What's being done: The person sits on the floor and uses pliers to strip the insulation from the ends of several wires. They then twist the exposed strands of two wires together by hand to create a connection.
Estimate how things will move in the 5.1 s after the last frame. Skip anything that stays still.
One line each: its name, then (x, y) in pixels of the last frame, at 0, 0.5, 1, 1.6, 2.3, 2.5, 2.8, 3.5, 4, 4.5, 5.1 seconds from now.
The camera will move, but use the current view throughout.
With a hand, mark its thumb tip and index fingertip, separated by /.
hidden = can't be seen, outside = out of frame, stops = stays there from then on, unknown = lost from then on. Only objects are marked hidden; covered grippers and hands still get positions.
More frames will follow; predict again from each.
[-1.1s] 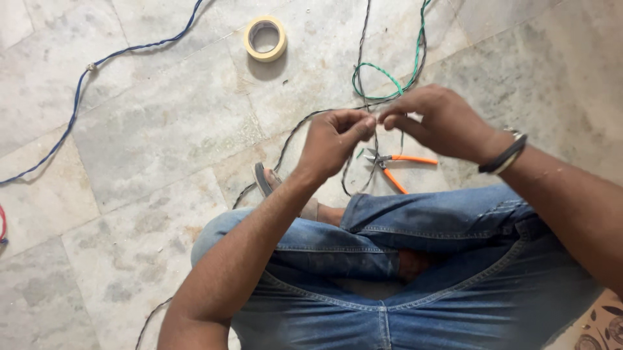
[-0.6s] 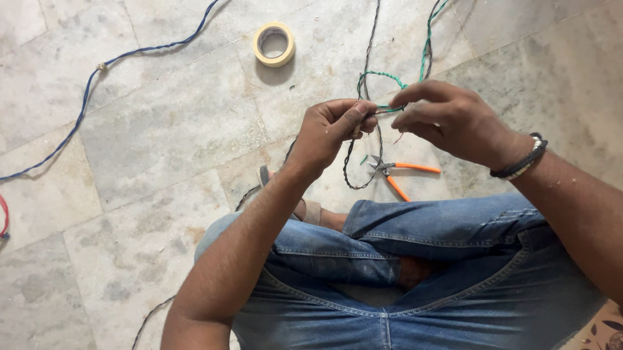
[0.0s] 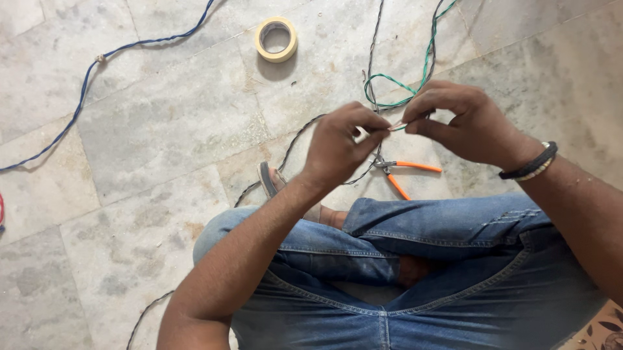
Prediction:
green and black twisted wire: (413, 92) (411, 98) (405, 102) (403, 100) (411, 94) (413, 95) (410, 96) (395, 109) (408, 101) (414, 100) (413, 95)
left hand: (388, 135)/(387, 129) (376, 114)/(385, 113) (393, 133)/(394, 121) (396, 131)/(395, 124) (399, 131)/(394, 119) (396, 130)/(395, 120) (397, 131)/(398, 121) (395, 122)/(399, 135) (412, 143)/(406, 137) (411, 156)/(414, 138) (397, 130)/(393, 131)
right hand: (408, 132)/(405, 124) (415, 134)/(408, 133) (411, 137)/(408, 130) (409, 132)/(404, 121) (401, 126)/(404, 116) (405, 124)/(407, 116) (408, 126)/(411, 120) (403, 143)/(405, 136) (426, 140)/(418, 134) (421, 159)/(416, 140) (402, 140)/(410, 128)

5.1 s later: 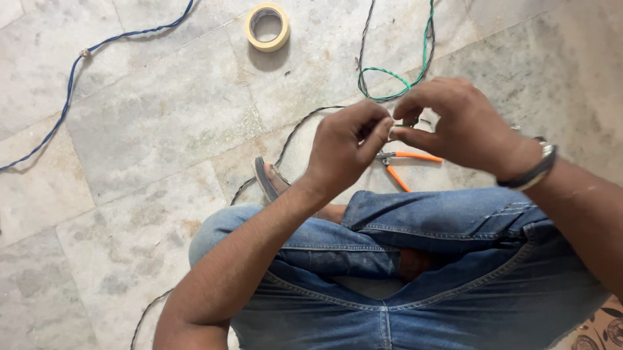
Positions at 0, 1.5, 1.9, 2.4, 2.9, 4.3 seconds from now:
green and black twisted wire: (406, 86) (411, 86) (409, 87) (397, 96) (403, 83) (404, 75)
left hand: (390, 123)/(386, 124) (395, 123)/(392, 119) (393, 124)/(391, 119) (396, 146)/(407, 131) (383, 116)/(384, 123) (391, 114)/(389, 112)
right hand: (396, 134)/(404, 120) (405, 129)/(404, 119) (402, 130)/(398, 117) (401, 129)/(402, 146) (391, 114)/(396, 112) (395, 119)/(396, 110)

